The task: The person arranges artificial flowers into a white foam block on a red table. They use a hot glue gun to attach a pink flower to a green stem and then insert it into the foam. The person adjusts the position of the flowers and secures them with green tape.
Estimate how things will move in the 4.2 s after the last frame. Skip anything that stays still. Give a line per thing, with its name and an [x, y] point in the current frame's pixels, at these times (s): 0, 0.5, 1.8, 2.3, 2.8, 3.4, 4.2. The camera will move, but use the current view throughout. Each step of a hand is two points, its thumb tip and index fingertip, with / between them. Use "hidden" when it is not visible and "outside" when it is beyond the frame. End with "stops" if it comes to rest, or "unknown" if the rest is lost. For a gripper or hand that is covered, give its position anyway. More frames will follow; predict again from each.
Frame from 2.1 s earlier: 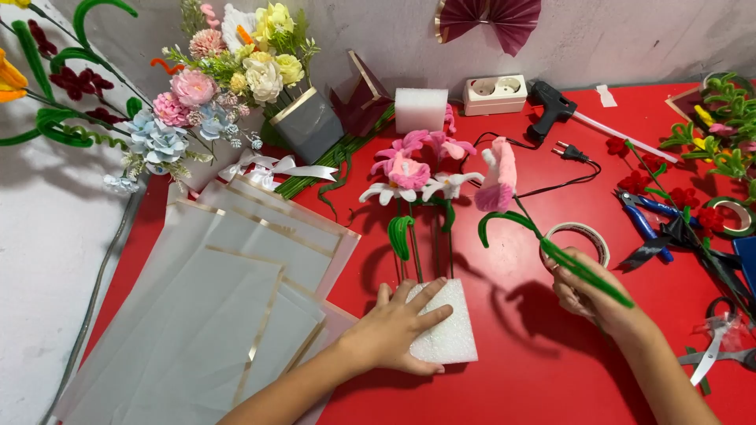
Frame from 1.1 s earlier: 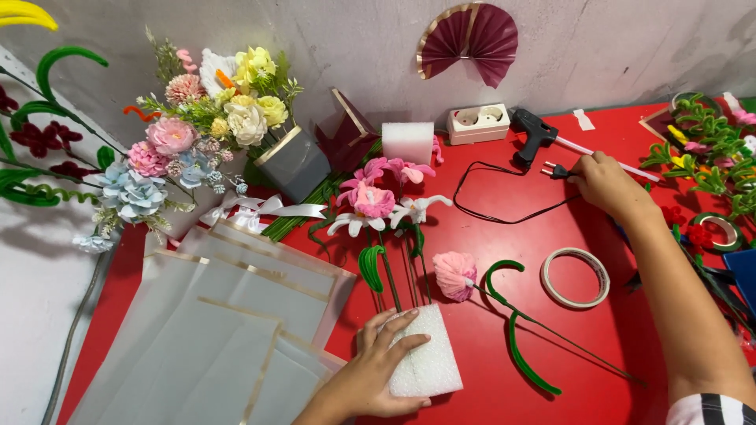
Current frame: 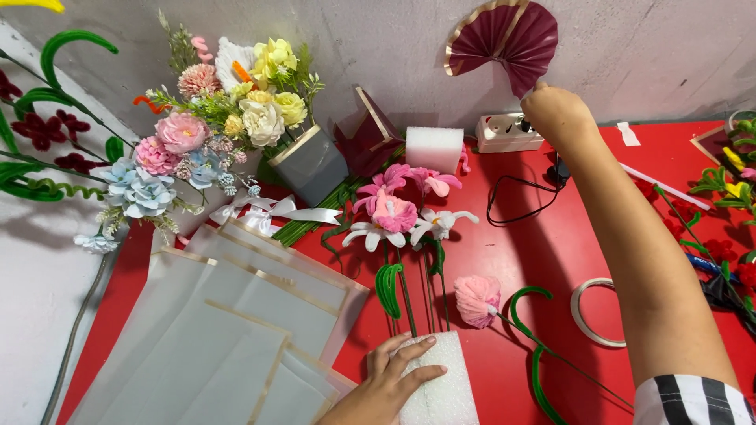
white foam block with flowers: [437, 380] [437, 380] [437, 380] [427, 380] [423, 393] [446, 390] [449, 378]
black power plug with cord: [526, 124] [524, 126] [545, 138] [545, 138] [545, 138] hidden hidden
left hand: outside/[446, 369] outside/[446, 373] outside/[441, 371] [403, 376]/[390, 321] [404, 408]/[377, 319] [427, 420]/[401, 343] [383, 362]/[384, 357]
right hand: [556, 118]/[541, 118] [548, 119]/[537, 119] [599, 344]/[593, 333] [571, 412]/[571, 408] outside/[474, 395] [481, 414]/[462, 357] [485, 402]/[462, 346]

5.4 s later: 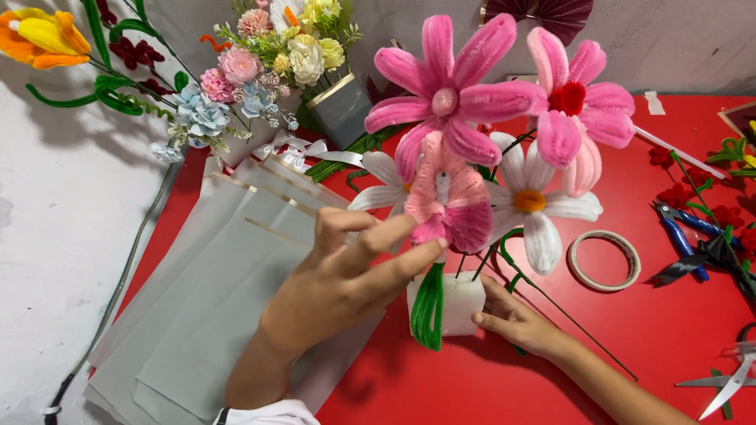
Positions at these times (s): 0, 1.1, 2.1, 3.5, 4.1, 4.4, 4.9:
white foam block with flowers: [448, 303] [438, 265] [440, 266] [430, 248] [432, 248] [432, 248] [426, 257]
black hot glue gun: [601, 107] [601, 107] [611, 126] [604, 193] [596, 197] [589, 204] [585, 214]
left hand: [403, 251]/[436, 248] [426, 281]/[420, 228] [421, 282]/[430, 231] [419, 271]/[420, 226] [418, 267]/[417, 226] stops
right hand: [473, 316]/[459, 275] [518, 276]/[500, 258] [602, 141]/[638, 133] [567, 219]/[566, 200] [565, 225]/[554, 209] [561, 236]/[553, 213] [555, 243]/[554, 210]

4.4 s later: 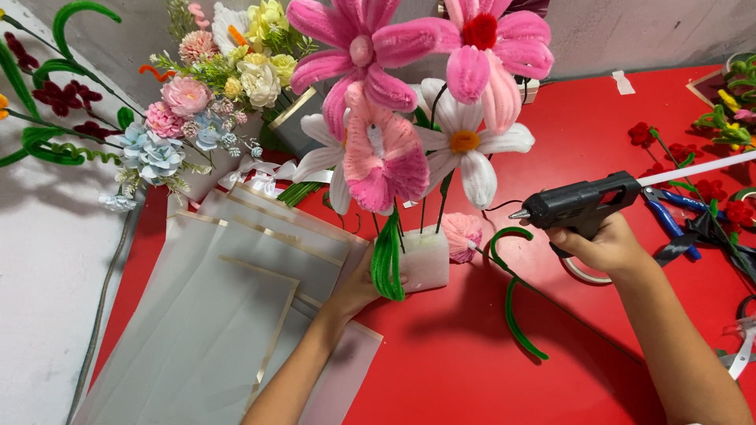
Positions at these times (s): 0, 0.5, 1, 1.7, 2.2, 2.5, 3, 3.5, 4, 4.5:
white foam block with flowers: [422, 261] [417, 272] [410, 275] [408, 274] [407, 281] [429, 302] stops
black hot glue gun: [580, 205] [575, 213] [564, 218] [541, 226] [551, 241] [554, 244] [526, 270] [530, 273] [550, 273] [544, 264]
left hand: [410, 284]/[403, 239] [405, 282]/[399, 238] [399, 279]/[397, 241] [394, 269]/[395, 242] [382, 272]/[369, 266] [425, 300]/[422, 256] [721, 297]/outside [656, 277]/[711, 307] [717, 284]/outside [706, 273]/[753, 308]
right hand: [552, 234]/[541, 211] [547, 240]/[541, 206] [532, 238]/[530, 233] [520, 245]/[524, 239] [516, 250]/[538, 244] [517, 253]/[543, 240] [516, 244]/[525, 249] [524, 238]/[527, 252] [567, 248]/[561, 249] [520, 255]/[537, 241]

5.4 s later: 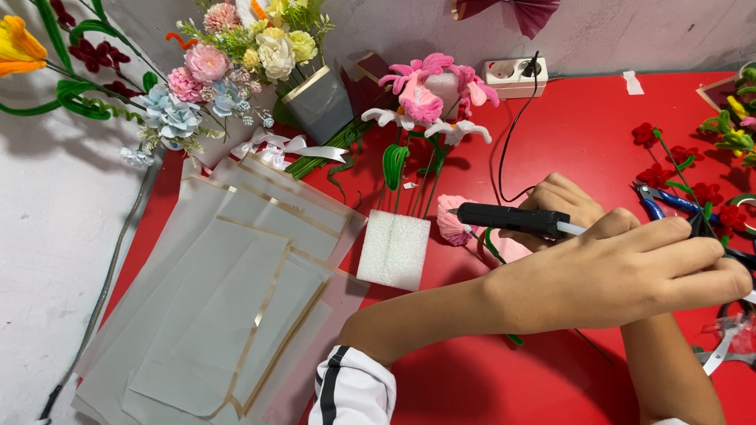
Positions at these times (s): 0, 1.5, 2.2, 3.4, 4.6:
black hot glue gun: [513, 220] [562, 215] [553, 221] [541, 227] [541, 221]
left hand: [677, 241]/[723, 272] [414, 235]/[422, 218] [447, 245]/[466, 231] [448, 220]/[440, 230] [448, 226]/[435, 227]
right hand: [501, 229]/[529, 221] [545, 246]/[529, 212] [538, 253]/[527, 221] [526, 256]/[520, 223] [527, 250]/[518, 212]

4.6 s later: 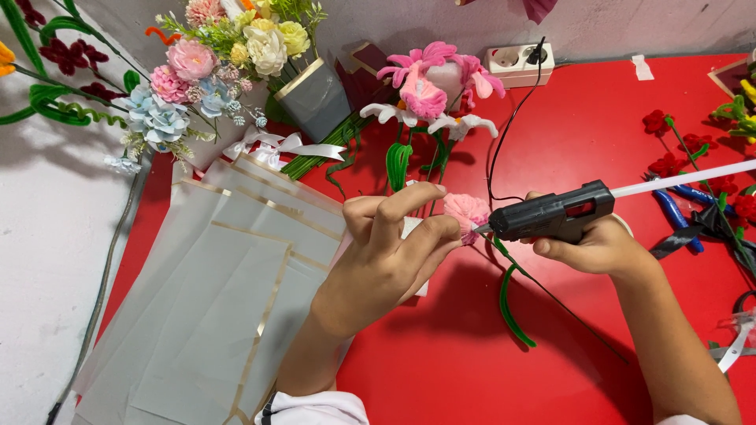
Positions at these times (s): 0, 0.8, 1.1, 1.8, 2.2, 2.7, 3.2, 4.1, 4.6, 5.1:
black hot glue gun: [552, 215] [547, 220] [560, 214] [683, 192] outside outside outside outside outside [591, 196]
left hand: [462, 230]/[447, 233] [474, 232]/[460, 237] [481, 234]/[466, 241] [434, 184]/[428, 180] [503, 129]/[498, 121] [586, 139]/[603, 143] [577, 143]/[585, 148] [545, 141]/[581, 113] [612, 112]/[602, 117] [370, 243]/[365, 229]
right hand: [537, 246]/[526, 206] [536, 250]/[532, 209] [546, 247]/[533, 203] [640, 228]/[624, 204] outside/[737, 209] outside outside outside outside [576, 230]/[565, 185]

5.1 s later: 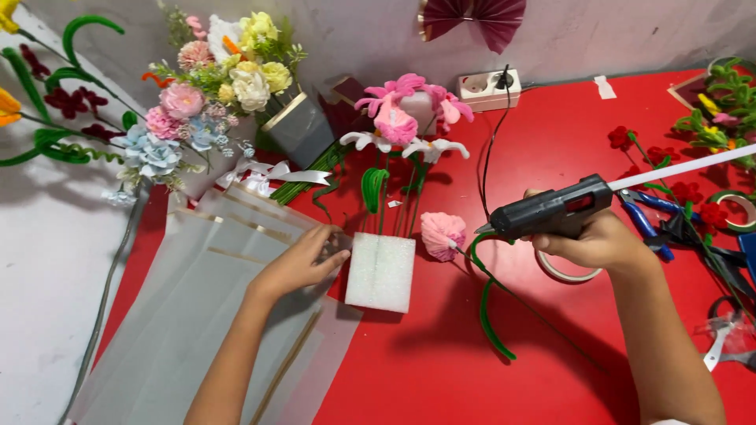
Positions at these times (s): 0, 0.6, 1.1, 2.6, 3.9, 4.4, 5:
pink pipe-cleaner flower with green stem: [467, 255] [467, 255] [464, 248] [455, 244] [515, 301] [529, 283] [530, 256]
black hot glue gun: [552, 210] [523, 231] [519, 235] [651, 262] [694, 308] [703, 318] [708, 304]
left hand: [346, 254]/[342, 241] [381, 278]/[385, 246] [433, 240]/[445, 200] [444, 227]/[451, 215] [499, 336]/[535, 270] [524, 305]/[546, 273] [510, 278]/[542, 249]
right hand: [539, 242]/[528, 200] [521, 253]/[516, 246] [515, 256]/[510, 252] [600, 284]/[580, 266] [640, 303]/[632, 294] [648, 303]/[650, 304] [665, 300]/[665, 298]

